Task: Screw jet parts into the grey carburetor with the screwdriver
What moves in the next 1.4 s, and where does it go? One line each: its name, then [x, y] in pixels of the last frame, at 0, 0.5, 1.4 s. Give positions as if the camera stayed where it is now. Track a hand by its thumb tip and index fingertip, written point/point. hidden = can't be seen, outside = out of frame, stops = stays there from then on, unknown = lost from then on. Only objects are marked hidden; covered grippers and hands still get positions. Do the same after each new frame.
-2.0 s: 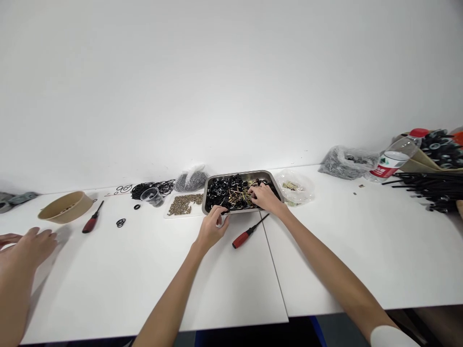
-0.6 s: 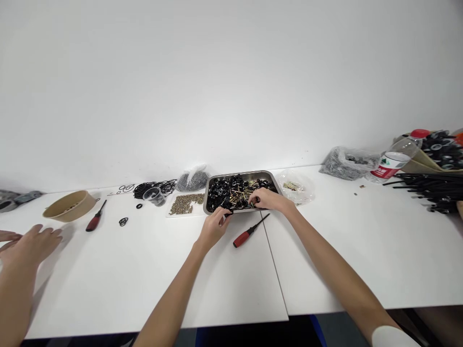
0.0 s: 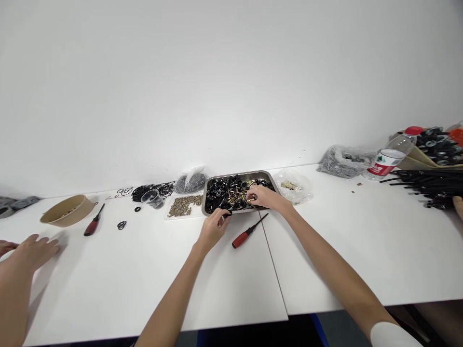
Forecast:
small brass jet part: [250, 200] [231, 201] [230, 207]
right hand: [252, 200]/[249, 202] [230, 206]/[233, 203] [230, 210]/[231, 209]

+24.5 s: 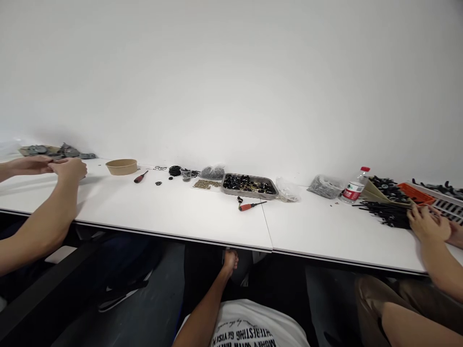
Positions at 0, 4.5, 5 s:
left hand: [235, 247]/[237, 250] [249, 249]/[251, 254] [244, 245]/[246, 254]
right hand: [448, 208]/[404, 207] [246, 247]/[239, 256] [249, 246]/[236, 253]

